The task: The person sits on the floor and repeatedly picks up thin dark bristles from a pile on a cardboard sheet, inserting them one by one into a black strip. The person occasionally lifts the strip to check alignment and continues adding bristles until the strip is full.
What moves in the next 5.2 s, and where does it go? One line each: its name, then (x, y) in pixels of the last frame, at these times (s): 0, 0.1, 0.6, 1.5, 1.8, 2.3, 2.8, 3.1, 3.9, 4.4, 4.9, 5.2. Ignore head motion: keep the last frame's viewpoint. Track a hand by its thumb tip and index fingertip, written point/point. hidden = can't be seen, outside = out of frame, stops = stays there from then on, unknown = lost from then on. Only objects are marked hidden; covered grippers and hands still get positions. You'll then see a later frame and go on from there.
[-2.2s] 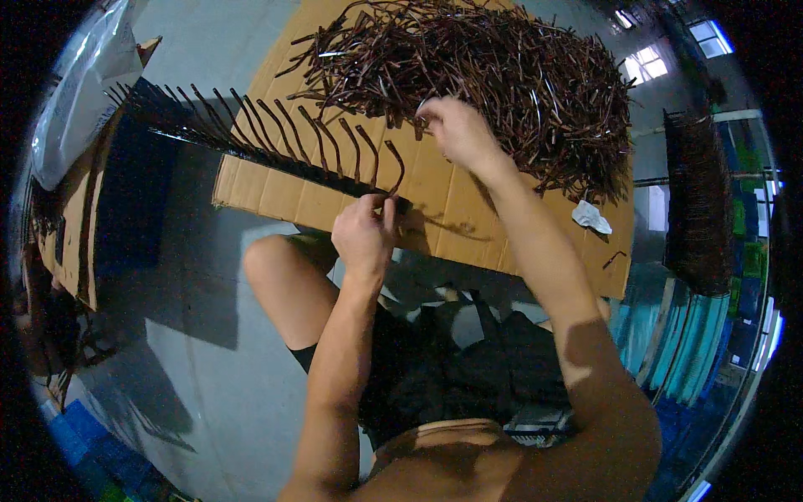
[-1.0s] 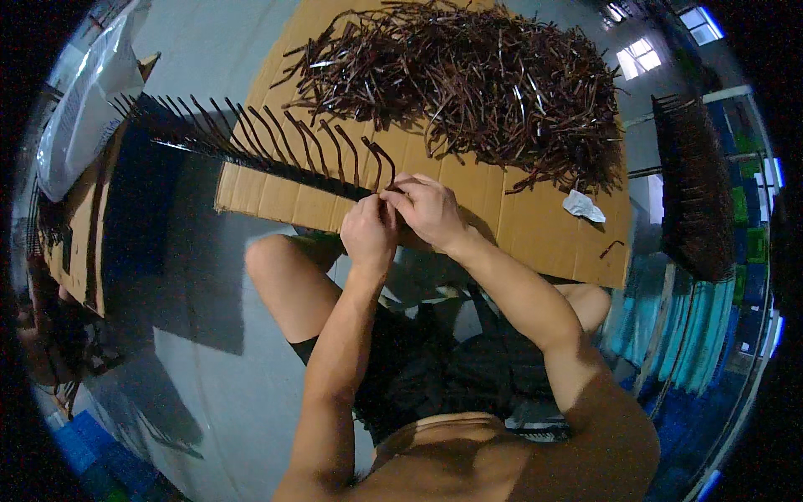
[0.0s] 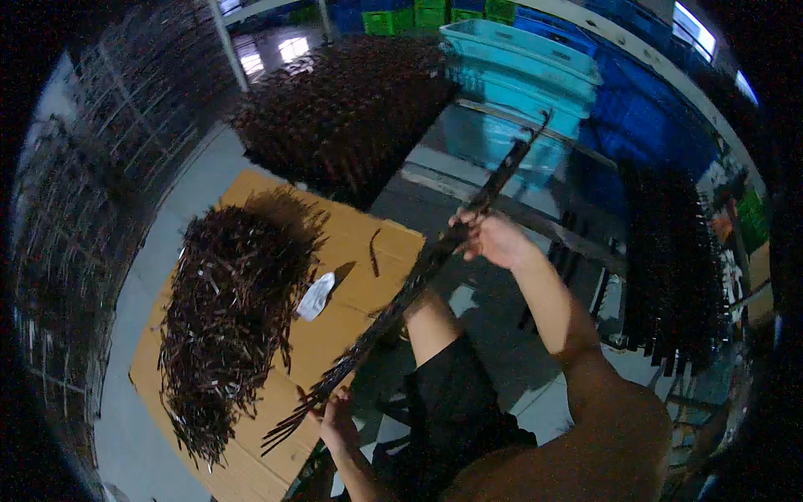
black strip with bristles: (429, 264) (441, 243) (412, 170) hidden hidden hidden hidden hidden hidden hidden hidden hidden
black strip with bristles: hidden hidden hidden hidden (648, 212) (542, 204) (310, 406) (308, 394) (310, 392) (292, 413) stops
bent brown bristle: hidden hidden hidden hidden hidden hidden hidden hidden (287, 374) (244, 416) (240, 441) (240, 443)
left hand: (334, 395)/(315, 384) (337, 362)/(329, 354) (378, 229)/(351, 230) (346, 377)/(359, 384) (358, 386)/(368, 388) (352, 405)/(373, 420) (257, 469)/(242, 465) (260, 466)/(252, 465) (265, 457)/(261, 455) stops
right hand: (462, 211)/(454, 217) (478, 181)/(471, 187) (455, 122)/(458, 123) (614, 204)/(621, 184) (642, 183)/(644, 164) (552, 223)/(528, 192) (318, 419)/(302, 419) (299, 421)/(289, 420) (277, 369)/(282, 368) (252, 426)/(254, 418) (251, 454)/(254, 450) (251, 456)/(254, 452)

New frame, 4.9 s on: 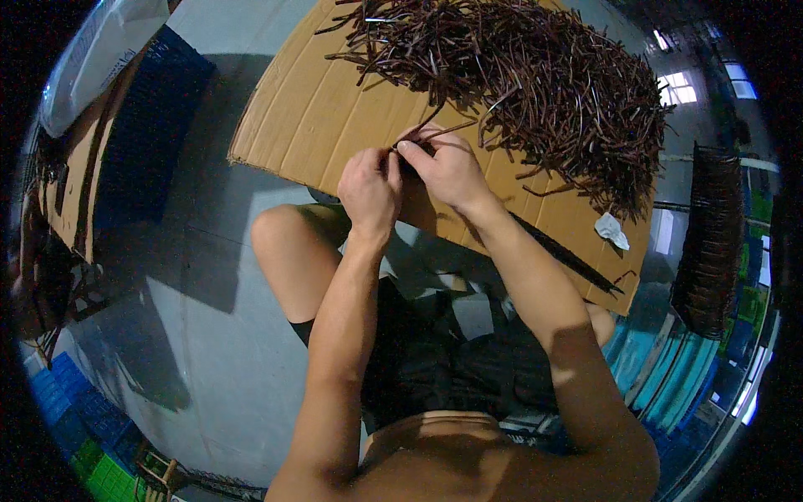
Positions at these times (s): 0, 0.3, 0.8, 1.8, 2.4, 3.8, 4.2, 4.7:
black strip with bristles: (504, 218) (508, 218) (507, 217) (504, 216) (505, 215) (486, 206) (490, 207) (482, 205)
bent brown bristle: (424, 122) (421, 122) (406, 115) (399, 115) (406, 114) (374, 104) stops
bent brown bristle: (454, 128) (460, 131) (457, 129) (452, 124) (457, 126) (387, 110) stops
left hand: (393, 153)/(385, 155) (392, 153)/(385, 157) (397, 161)/(382, 154) (408, 163)/(400, 161) (408, 161)/(401, 163) (401, 153)/(390, 150) stops
right hand: (406, 144)/(406, 143) (404, 145)/(404, 144) (418, 147)/(415, 140) (419, 152)/(420, 147) (417, 150)/(419, 144) (460, 123)/(452, 116) (442, 123)/(458, 123) (431, 130)/(429, 128)

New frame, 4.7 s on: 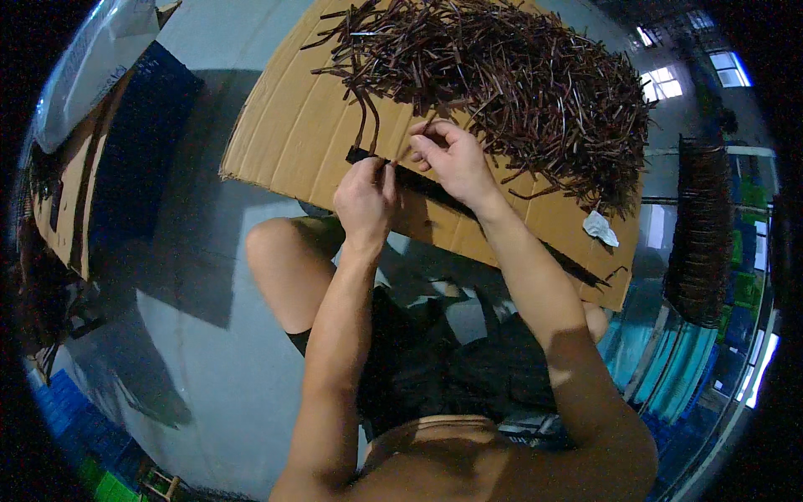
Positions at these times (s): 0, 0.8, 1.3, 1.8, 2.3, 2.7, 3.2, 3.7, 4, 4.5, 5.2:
black strip with bristles: (469, 211) (476, 211) (463, 204) (462, 204) (464, 202) (453, 198) (450, 197) (451, 196) (452, 198) (450, 198) (431, 188)
bent brown bristle: (364, 117) (355, 121) (343, 105) (340, 107) (339, 107) (326, 99) (323, 100) (321, 99) (316, 100) (318, 97) (293, 90)
bent brown bristle: (376, 123) (370, 127) (356, 113) (353, 112) (352, 112) (338, 105) (336, 106) (333, 105) (330, 107) (331, 104) (304, 97)
bent brown bristle: (417, 138) (388, 137) (372, 120) (370, 121) (367, 120) (354, 112) (351, 114) (348, 114) (345, 114) (347, 113) (318, 104)
bent brown bristle: hidden hidden hidden (429, 116) (407, 118) (381, 117) (380, 119) (377, 119) (373, 121) (374, 118) (346, 107)
bent brown bristle: hidden hidden hidden hidden hidden hidden (433, 127) (426, 124) (392, 121) (391, 124) (364, 112)
bent brown bristle: hidden hidden hidden hidden hidden hidden hidden hidden hidden (444, 135) (386, 123)
left hand: (391, 164)/(381, 162) (387, 168)/(381, 167) (388, 166)/(378, 160) (388, 163)/(379, 160) (388, 163)/(381, 166) (376, 158)/(369, 160) (388, 164)/(381, 162) (388, 164)/(380, 164) (391, 169)/(379, 168) (404, 169)/(396, 174) (396, 169)/(387, 163)
right hand: (416, 140)/(415, 139) (390, 159)/(394, 150) (417, 102)/(423, 93) (401, 146)/(402, 138) (393, 153)/(396, 141) (418, 105)/(428, 90) (421, 139)/(422, 142) (398, 149)/(402, 146) (398, 153)/(399, 146) (413, 156)/(412, 152) (425, 102)/(439, 96)

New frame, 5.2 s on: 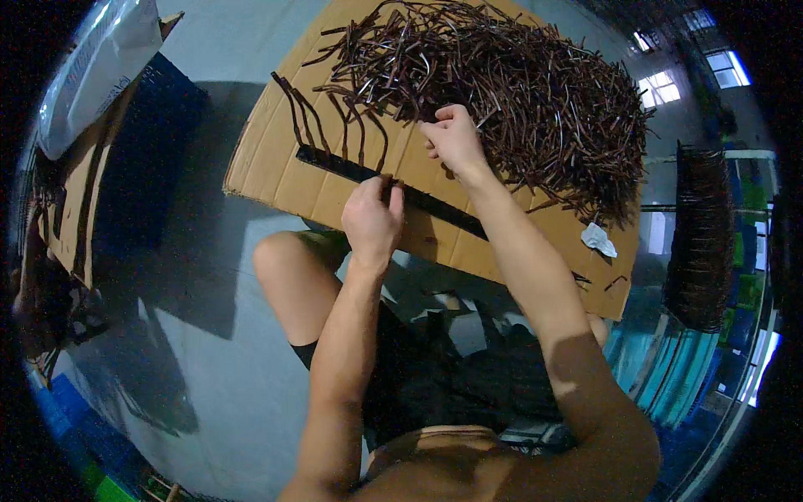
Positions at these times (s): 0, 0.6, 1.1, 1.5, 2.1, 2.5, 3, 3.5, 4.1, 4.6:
black strip with bristles: (429, 205) (429, 204) (431, 205) (430, 206) (434, 207) (433, 204) (422, 205) (405, 197) stops
bent brown bristle: (292, 109) (290, 113) (292, 111) (291, 110) (292, 111) (288, 112) (284, 114) (263, 107) stops
bent brown bristle: (304, 115) (300, 116) (303, 114) (302, 115) (303, 116) (299, 117) (294, 117) (275, 110) stops
bent brown bristle: (317, 123) (314, 122) (317, 120) (316, 121) (316, 122) (311, 121) (308, 122) (287, 114) stops
bent brown bristle: (345, 125) (341, 125) (344, 123) (344, 124) (343, 125) (338, 124) (336, 125) (313, 115) stops
bent brown bristle: (363, 131) (359, 131) (362, 129) (360, 130) (361, 131) (356, 130) (352, 131) (330, 119) stops
bent brown bristle: (384, 141) (382, 139) (385, 138) (383, 138) (383, 139) (378, 138) (377, 137) (352, 126) stops
bent brown bristle: hidden (433, 128) (425, 146) (429, 145) (413, 149) (408, 146) (406, 147) (383, 135) stops
bent brown bristle: hidden (448, 125) (450, 130) (452, 134) (454, 141) (438, 147) (414, 155) (392, 141) stops
bent brown bristle: hidden hidden hidden hidden hidden hidden hidden (406, 130) (436, 146) (413, 147)
left hand: (395, 186)/(386, 181) (394, 184)/(387, 181) (395, 181)/(389, 185) (396, 184)/(389, 189) (408, 190)/(401, 190) (408, 191)/(399, 194) (397, 191)/(387, 192) (399, 189)/(388, 183) (399, 184)/(390, 190) (381, 188)/(371, 182)
right hand: (422, 118)/(436, 111) (415, 159)/(414, 161) (402, 168)/(402, 162) (399, 176)/(400, 167) (413, 174)/(416, 170) (407, 181)/(410, 174) (410, 175)/(403, 163) (399, 157)/(401, 150) (404, 173)/(407, 164) (395, 185)/(399, 160)

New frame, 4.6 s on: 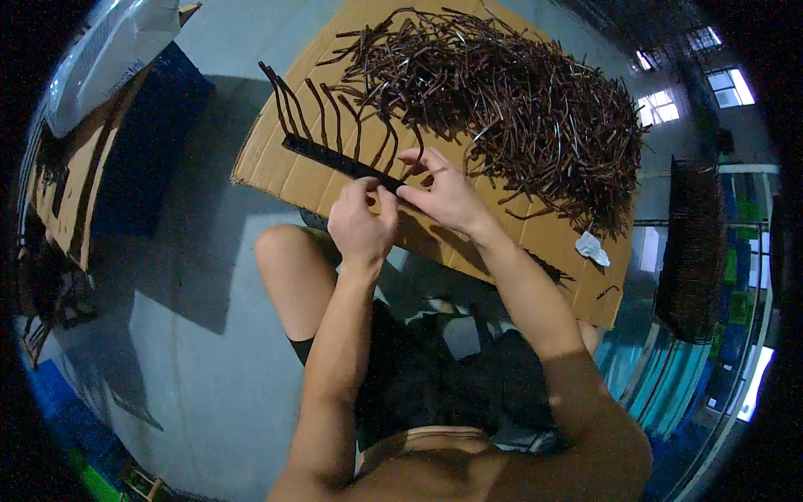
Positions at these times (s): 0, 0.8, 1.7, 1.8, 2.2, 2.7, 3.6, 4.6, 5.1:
black strip with bristles: (414, 196) (426, 195) (416, 197) (418, 198) (420, 199) (423, 201) stops
bent brown bristle: (322, 112) (316, 111) (324, 106) (318, 111) (313, 111) (310, 109) (312, 109) (305, 108) (306, 109)
bent brown bristle: (338, 117) (332, 116) (341, 112) (334, 116) (329, 116) (327, 116) (329, 114) (320, 115) (321, 115)
bent brown bristle: (358, 125) (352, 124) (361, 119) (354, 124) (349, 124) (346, 123) (349, 123) (338, 121) (339, 122)
bent brown bristle: (386, 134) (371, 130) (383, 128) (378, 131) (372, 132) (369, 131) (371, 131) (359, 128) (359, 129)
bent brown bristle: (395, 142) (394, 130) (400, 134) (395, 138) (389, 138) (386, 138) (388, 137) (376, 135) (377, 136)
bent brown bristle: (420, 148) (409, 141) (420, 144) (415, 147) (409, 148) (407, 147) (409, 146) (397, 146) (397, 147)
bent brown bristle: hidden hidden (440, 147) (459, 144) (445, 151) (444, 156) (431, 156) (417, 154) (416, 156)
bent brown bristle: hidden hidden hidden hidden hidden hidden (467, 153) (435, 164) (434, 166)
bent brown bristle: hidden hidden hidden hidden hidden hidden hidden (509, 189) (472, 176)
left hand: (386, 185)/(377, 179) (373, 165)/(366, 162) (422, 197)/(410, 191) (419, 194)/(410, 189) (416, 191)/(406, 195) (413, 191)/(405, 198) (427, 194)/(415, 203) (441, 205)/(430, 204) (437, 206)/(428, 215)
right hand: (401, 183)/(406, 160) (387, 164)/(390, 160) (433, 163)/(433, 162) (430, 169)/(430, 168) (413, 177)/(416, 176) (411, 180)/(419, 179) (461, 168)/(460, 162) (513, 188)/(519, 180) (453, 196)/(453, 189)

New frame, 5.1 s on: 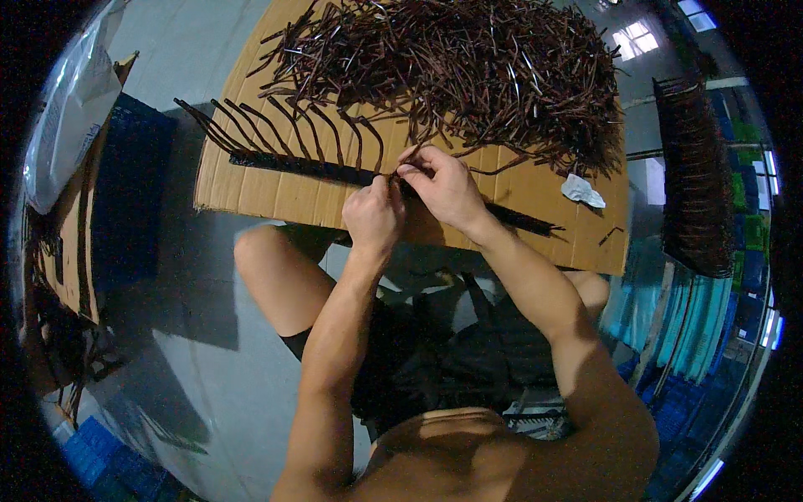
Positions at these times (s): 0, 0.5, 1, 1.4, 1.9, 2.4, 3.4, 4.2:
black strip with bristles: (383, 182) (362, 177) (359, 179) (355, 176) (345, 176) stops
bent brown bristle: (205, 128) (181, 125) (179, 127) (180, 127) hidden hidden hidden hidden
bent brown bristle: (380, 143) (336, 138) (340, 135) (336, 135) (316, 135) (318, 133) (313, 133) (311, 131)
bent brown bristle: (420, 143) (357, 139) (362, 137) (357, 136) (337, 137) (339, 134) (333, 135) (331, 133)
bent brown bristle: hidden hidden (394, 124) (403, 128) (363, 138) (364, 135) (358, 135) (356, 134)
left hand: (393, 183)/(385, 194) (365, 176)/(359, 186) (381, 176)/(373, 178) (377, 179)/(368, 188) (367, 177)/(358, 178) (377, 176)/(368, 178) (382, 178)/(373, 178) (381, 177)/(379, 177)
right hand: (404, 169)/(404, 162) (414, 115)/(407, 106) (398, 139)/(398, 130) (382, 168)/(383, 157) (427, 136)/(423, 127) (435, 122)/(435, 117) (432, 133)/(436, 131) (401, 157)/(401, 148)

